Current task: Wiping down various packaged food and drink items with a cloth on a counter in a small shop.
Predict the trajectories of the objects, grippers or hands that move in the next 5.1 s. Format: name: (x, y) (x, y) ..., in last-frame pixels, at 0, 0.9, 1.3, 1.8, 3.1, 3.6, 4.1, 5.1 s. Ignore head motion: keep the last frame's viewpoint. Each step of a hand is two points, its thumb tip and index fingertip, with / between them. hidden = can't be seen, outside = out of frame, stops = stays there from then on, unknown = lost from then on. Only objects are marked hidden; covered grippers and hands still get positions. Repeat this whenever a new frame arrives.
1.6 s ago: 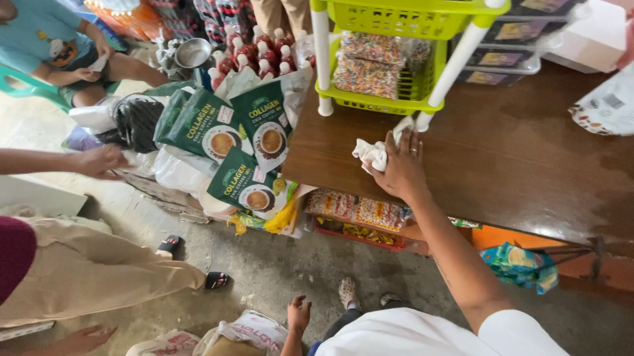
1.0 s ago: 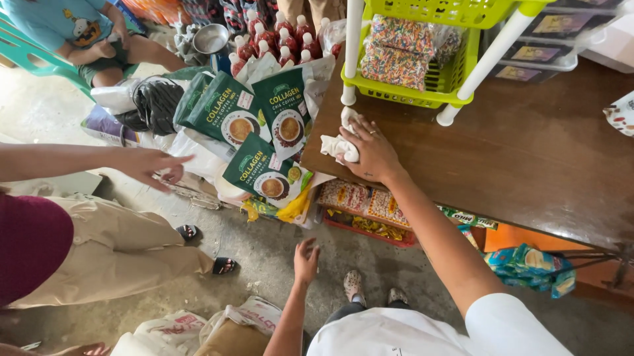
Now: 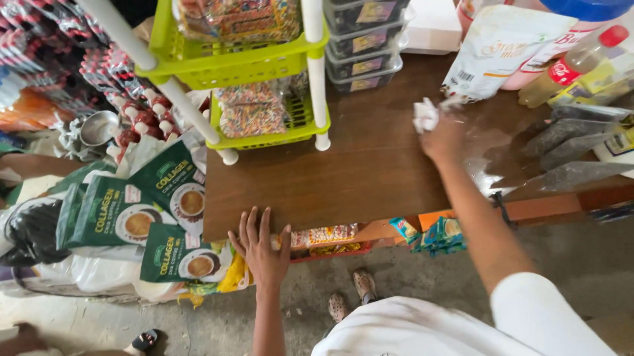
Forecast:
white cleaning cloth: (428, 115) (354, 133) (345, 129) (334, 106) (296, 163) (250, 178) (303, 149) (400, 125)
left hand: (288, 229)/(266, 211) (294, 226)/(268, 209) (295, 227)/(272, 210) (287, 224)/(265, 208) (222, 289)/(191, 288) (235, 274)/(212, 265) (261, 220)/(241, 204) (257, 221)/(235, 204)
right hand: (423, 120)/(437, 105) (365, 152)/(350, 137) (353, 137)/(334, 125) (341, 112)/(320, 96) (295, 184)/(297, 154) (253, 197)/(248, 170) (313, 157)/(314, 154) (388, 128)/(411, 108)

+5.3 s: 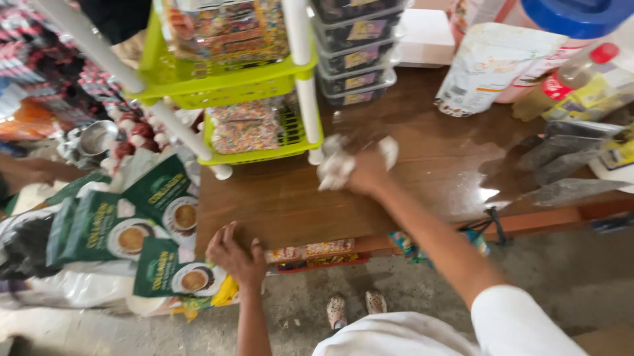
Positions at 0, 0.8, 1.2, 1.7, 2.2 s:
white cleaning cloth: (343, 162) (378, 111) (353, 130) (450, 127) (366, 240)
left hand: (255, 239)/(233, 223) (248, 246)/(228, 235) (252, 237)/(237, 228) (253, 233)/(241, 222) (430, 113)/(436, 75)
right hand: (333, 172)/(347, 145) (374, 122)/(383, 101) (356, 148)/(357, 136) (455, 138)/(461, 131) (382, 250)/(378, 238)

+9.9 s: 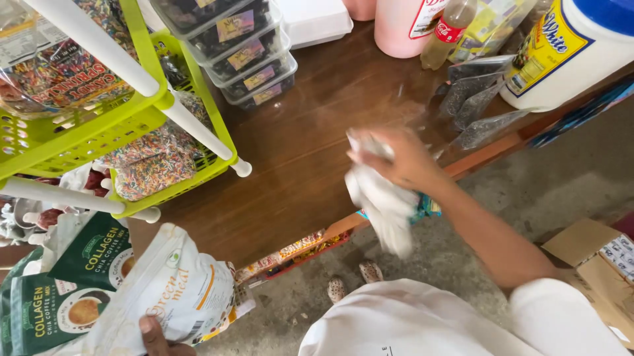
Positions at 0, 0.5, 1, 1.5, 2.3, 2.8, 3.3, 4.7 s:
white cleaning cloth: (381, 198) (346, 108) (374, 127) (347, 226) (279, 200) (283, 154) (287, 170) (325, 208)
white Green Meal pouch: hidden hidden (212, 285) (264, 176) (260, 170) (262, 194) (243, 186) (285, 150)
right hand: (354, 166)/(352, 142) (327, 116)/(329, 82) (368, 125)/(387, 102) (355, 224)/(359, 206) (279, 201)/(270, 183) (288, 162)/(281, 147) (285, 190)/(281, 172) (331, 231)/(318, 201)

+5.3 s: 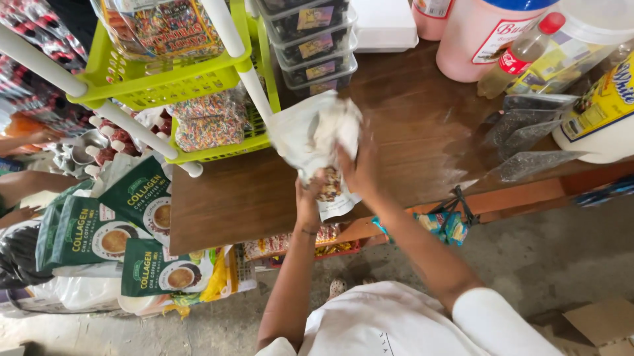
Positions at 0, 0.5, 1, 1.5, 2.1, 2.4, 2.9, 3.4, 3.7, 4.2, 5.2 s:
white cleaning cloth: (337, 127) (356, 136) (301, 190) (289, 174) (316, 125) (388, 115) (289, 157) (313, 146) (289, 165) (334, 170) (286, 151)
white Green Meal pouch: (307, 148) (298, 152) (309, 149) (314, 139) (312, 178) (298, 173) (303, 124) (299, 165) (277, 137) (281, 164) (258, 148)
left hand: (328, 177)/(321, 165) (289, 174)/(299, 159) (309, 202)/(302, 166) (311, 206)/(318, 184) (304, 203)/(307, 163) (271, 176)/(267, 148) (278, 180)/(293, 163) (285, 176)/(297, 151) (271, 167)/(278, 139) (204, 181)/(231, 133) (259, 177)/(274, 160)
right hand: (332, 155)/(341, 127) (358, 146)/(360, 122) (305, 195)/(295, 168) (297, 170)/(292, 143) (325, 130)/(322, 116) (389, 108)/(390, 110) (307, 156)/(328, 124) (316, 160)/(304, 155) (289, 188)/(286, 161) (340, 140)/(340, 118) (274, 177)/(274, 152)

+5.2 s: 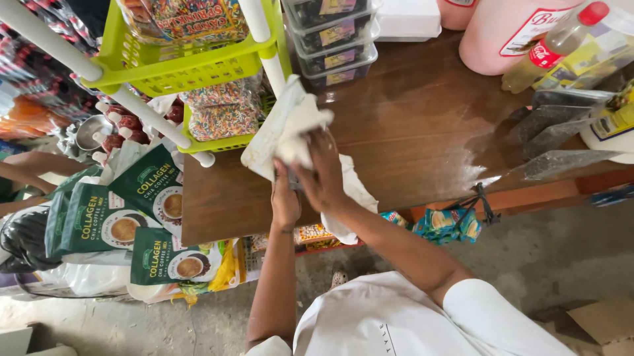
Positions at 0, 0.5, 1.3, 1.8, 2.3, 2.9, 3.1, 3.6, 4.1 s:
white cleaning cloth: (309, 138) (339, 200) (342, 179) (343, 178) (337, 161) (345, 160) (358, 184) (368, 183) (379, 219)
white Green Meal pouch: (274, 133) (290, 144) (283, 151) (289, 153) (286, 143) (300, 130) (308, 131) (320, 132) (345, 153)
left hand: (276, 164)/(290, 147) (259, 155)/(282, 140) (284, 181)/(277, 174) (288, 196)/(273, 179) (324, 179)/(319, 170) (310, 162)/(312, 159) (314, 161)/(316, 160) (335, 166)/(330, 156) (339, 158)/(323, 151)
right hand: (296, 166)/(296, 138) (350, 211)/(336, 202) (326, 159)/(328, 145) (331, 157)/(330, 146) (322, 146)/(324, 114) (342, 158)/(341, 133) (356, 168)/(357, 153) (371, 160)/(370, 147) (367, 166)/(351, 162)

